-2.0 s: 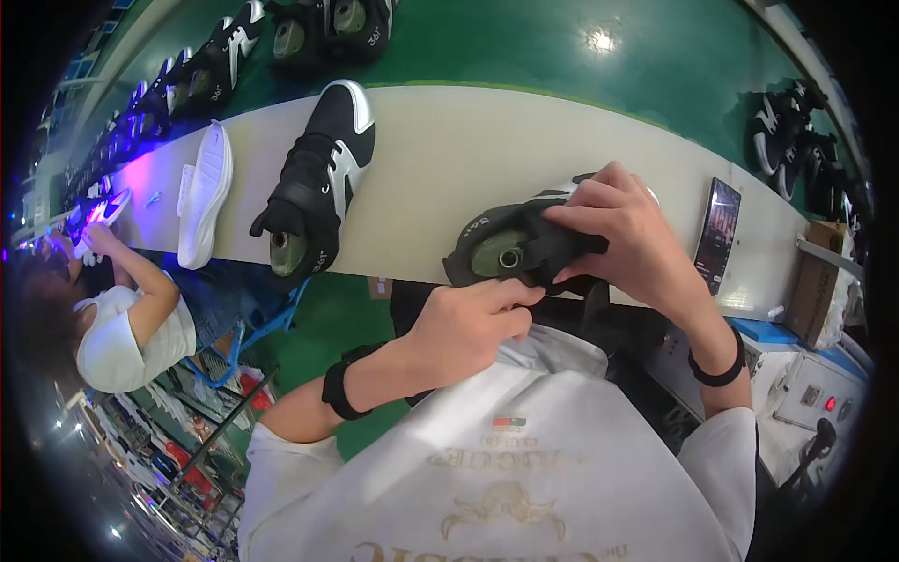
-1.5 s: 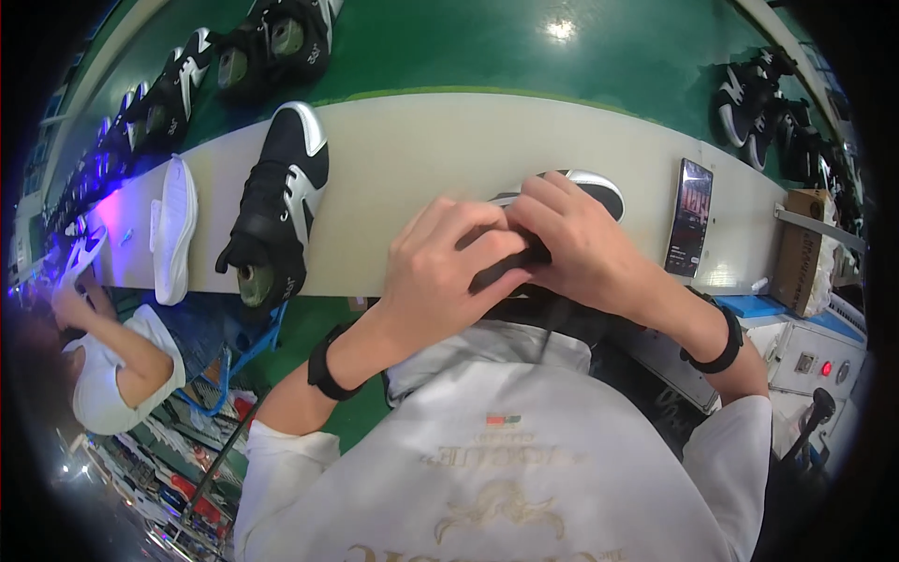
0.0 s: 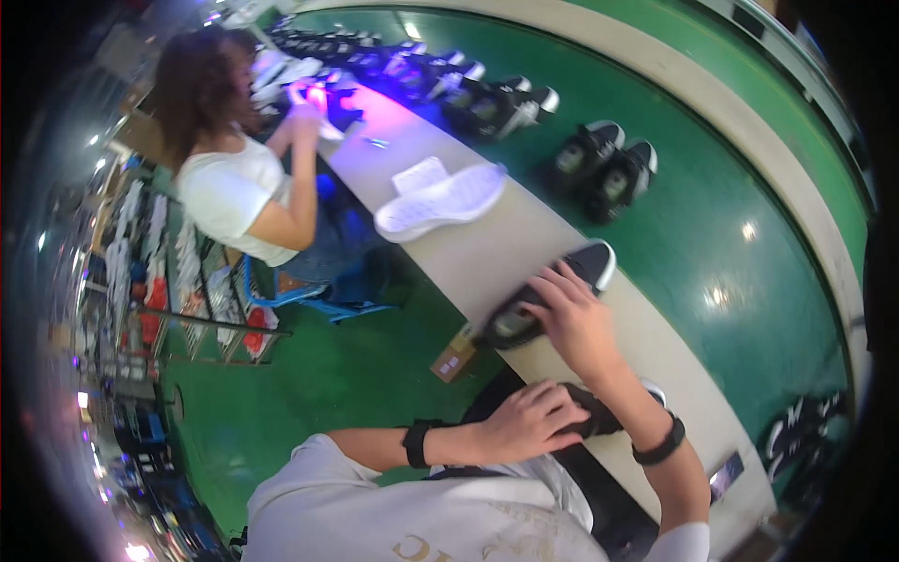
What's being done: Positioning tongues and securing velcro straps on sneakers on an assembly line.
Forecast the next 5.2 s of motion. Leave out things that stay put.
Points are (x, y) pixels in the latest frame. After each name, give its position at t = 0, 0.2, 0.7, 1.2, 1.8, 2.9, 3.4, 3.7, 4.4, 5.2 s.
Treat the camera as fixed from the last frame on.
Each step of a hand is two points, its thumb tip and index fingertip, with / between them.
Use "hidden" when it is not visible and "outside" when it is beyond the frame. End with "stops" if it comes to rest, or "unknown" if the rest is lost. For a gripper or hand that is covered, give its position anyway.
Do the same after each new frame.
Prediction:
black and white sneaker: (597, 412) (572, 394) (607, 231) (606, 176) stops
black and white sneaker: (548, 298) (608, 312) (646, 275) (646, 205) stops
black and white sneaker: hidden hidden (792, 373) (792, 373) (792, 373) (753, 313) (745, 314) (745, 314) (735, 303) (721, 315)
black and white sneaker: hidden hidden (806, 395) (792, 402) (786, 405) (791, 343) (785, 374) (783, 362) (774, 311) (752, 272)
left hand: (571, 438)/(580, 413) (548, 432)/(552, 406) (582, 249)/(584, 225) (505, 289)/(524, 269) unknown
right hand: (529, 308)/(537, 279) (646, 296)/(642, 283) (646, 250)/(654, 237) (791, 359)/(800, 375) (793, 393)/(799, 411) (752, 309)/(768, 316) (776, 361)/(797, 376) (773, 354)/(789, 365) (737, 303)/(766, 303) (718, 313)/(741, 290)

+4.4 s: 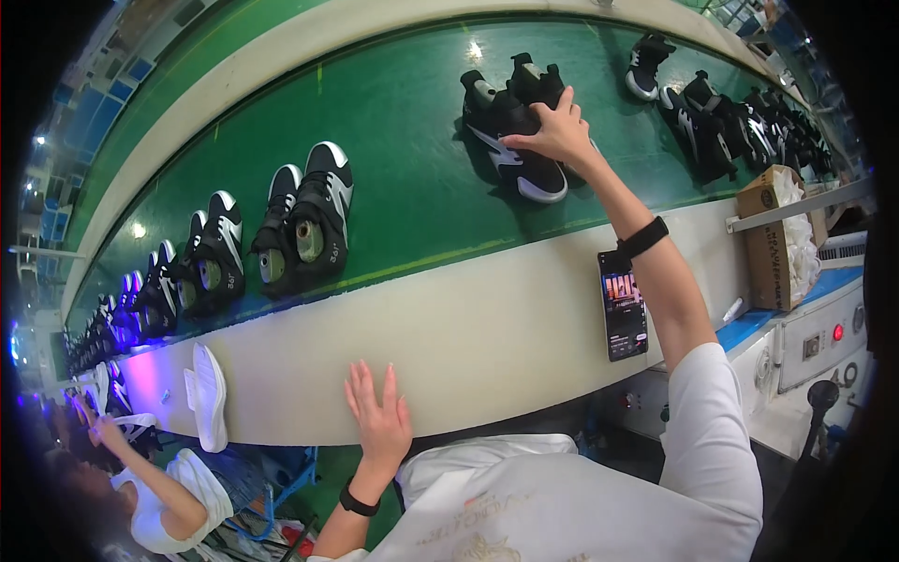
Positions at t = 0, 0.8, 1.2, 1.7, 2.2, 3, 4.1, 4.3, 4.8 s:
black and white sneaker: (510, 140) (503, 169) (495, 178) (495, 178) (487, 198) (490, 203) (535, 177) stops
black and white sneaker: (545, 105) (484, 110) (483, 115) (489, 133) (496, 140) (469, 149) (464, 164) stops
right hand: (505, 145)/(534, 107) (495, 176)/(496, 132) (502, 140)/(488, 105) (502, 148)/(485, 109) (455, 208)/(443, 154) (475, 224)/(463, 196) (445, 138)/(447, 132) (444, 142)/(445, 134) (543, 165)/(522, 138)

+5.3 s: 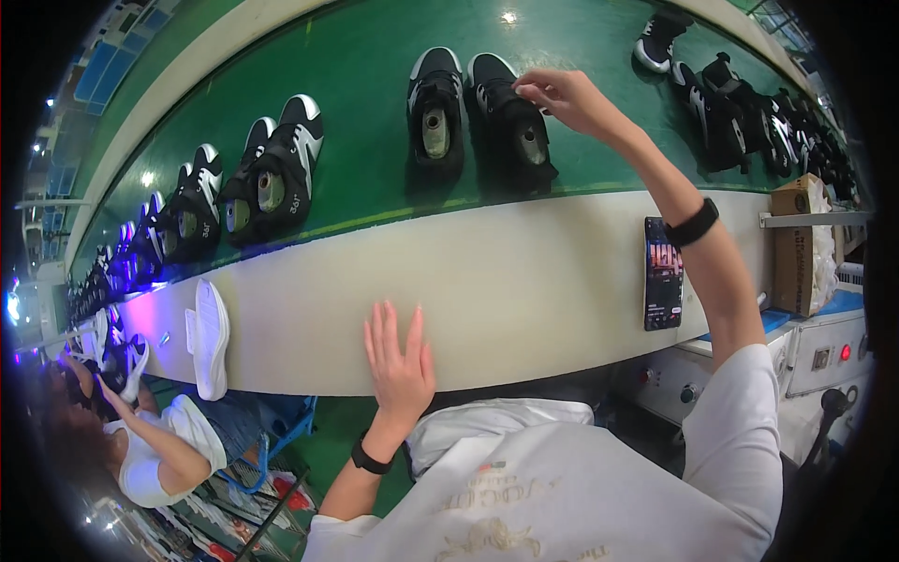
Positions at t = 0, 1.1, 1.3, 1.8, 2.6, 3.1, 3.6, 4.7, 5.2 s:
black and white sneaker: (508, 121) (502, 123) (501, 124) (480, 96) stops
black and white sneaker: (659, 42) (659, 42) (659, 42) (659, 42) (622, 60) (622, 69) (567, 312) (596, 329) (603, 324)
left hand: (426, 346)/(418, 309) (432, 343)/(428, 307) (429, 345)/(425, 310) (428, 341)/(424, 306) (429, 347)/(422, 314) (434, 341)/(429, 307) (437, 317)/(433, 281) (541, 364)/(549, 340) (526, 348)/(531, 342)
right hand: (523, 96)/(519, 92) (489, 83)/(495, 85) (491, 116)/(494, 101) (486, 73)/(512, 42) (604, 68)/(631, 60) (581, 73)/(608, 75) (584, 315)/(555, 272) (555, 350)/(539, 333) (582, 355)/(575, 341)

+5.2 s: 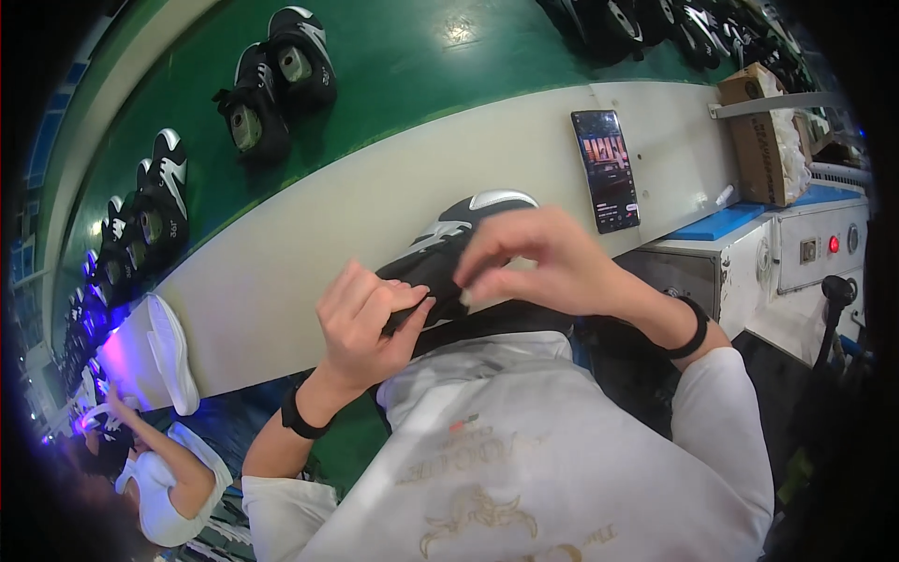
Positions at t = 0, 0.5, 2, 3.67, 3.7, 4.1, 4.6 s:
black and white sneaker: (449, 256) (469, 244) (272, 121) stops
black and white sneaker: (593, 25) (593, 25) (456, 207) (475, 196) (471, 194) (439, 187) (486, 177)
left hand: (420, 299)/(415, 293) (447, 301)/(442, 284) (468, 296)/(407, 222) (439, 278)/(422, 237) (438, 274)/(416, 235) (371, 203)/(358, 186) (423, 266)/(414, 231)
right hand: (472, 296)/(459, 281) (382, 247)/(386, 235) (438, 303)/(422, 261) (481, 218)/(464, 199) (475, 217)/(459, 200) (379, 203)/(391, 200) (459, 295)/(497, 202)

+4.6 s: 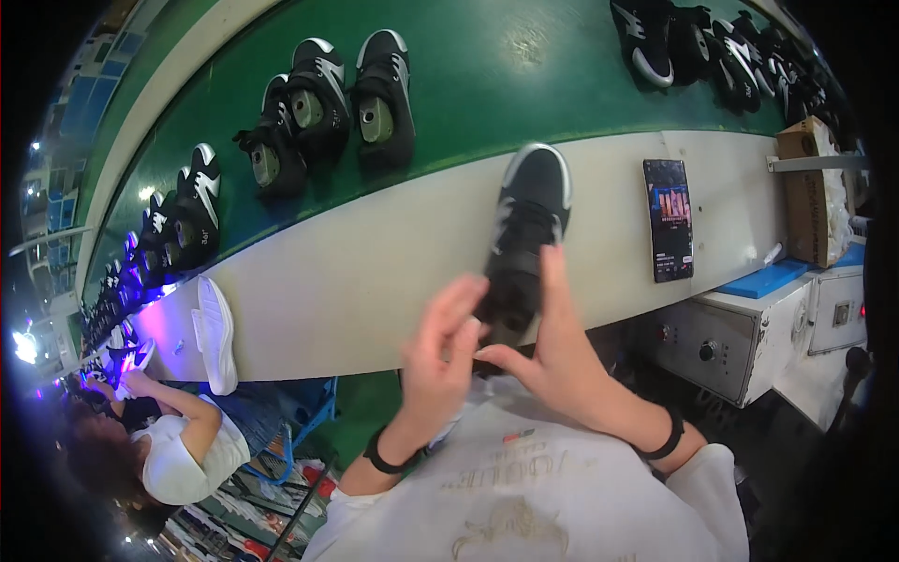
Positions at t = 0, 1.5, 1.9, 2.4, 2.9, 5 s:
black and white sneaker: (524, 242) (332, 122) stops
black and white sneaker: (643, 39) (476, 185) (438, 318) (491, 322) (496, 320) (486, 308)
left hand: (457, 310)/(453, 274) (358, 288)/(330, 246) (435, 322)/(447, 279) (466, 308)/(474, 288) (506, 375)/(496, 320) (467, 333)/(474, 331)
right hand: (488, 344)/(537, 255) (544, 228)/(527, 164) (529, 305)/(480, 271) (548, 327)/(496, 306) (525, 334)/(496, 305) (455, 265)/(472, 266)

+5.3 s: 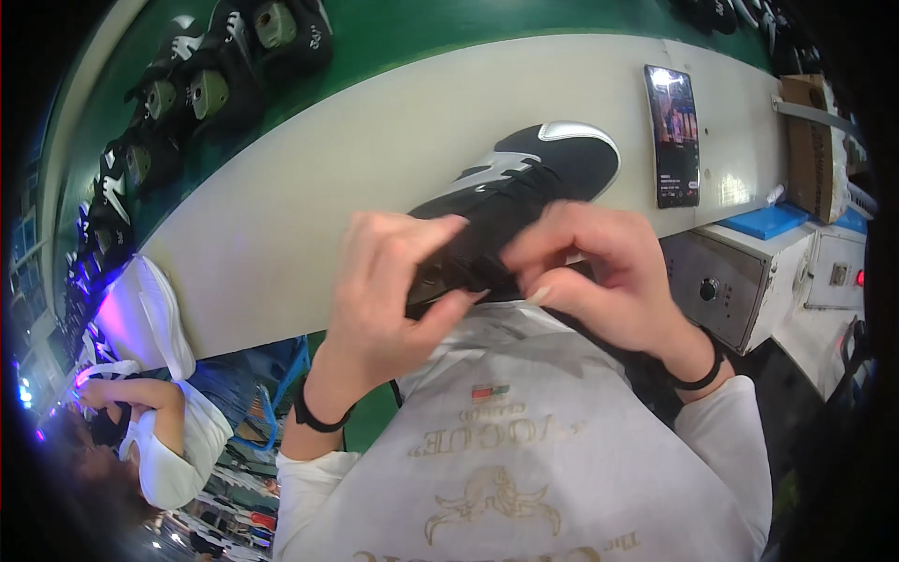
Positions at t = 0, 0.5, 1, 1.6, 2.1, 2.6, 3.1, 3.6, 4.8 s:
black and white sneaker: (508, 208) (511, 189) (509, 202) (522, 190) (515, 209) (419, 32) (361, 1) stops
black and white sneaker: outside outside outside outside outside outside outside (544, 209) (584, 209)
left hand: (449, 285)/(447, 227) (440, 294)/(440, 223) (488, 303)/(464, 204) (496, 259)/(500, 217) (489, 264)/(497, 254) (415, 58)/(394, 20) (477, 193)/(460, 122) (434, 242)/(438, 203) (429, 244)/(462, 228)
right hand: (513, 313)/(515, 270) (415, 269)/(424, 254) (503, 248)/(464, 141) (601, 301)/(575, 280) (433, 201)/(447, 183) outside outside (557, 173)/(559, 142) (530, 95)/(531, 107)

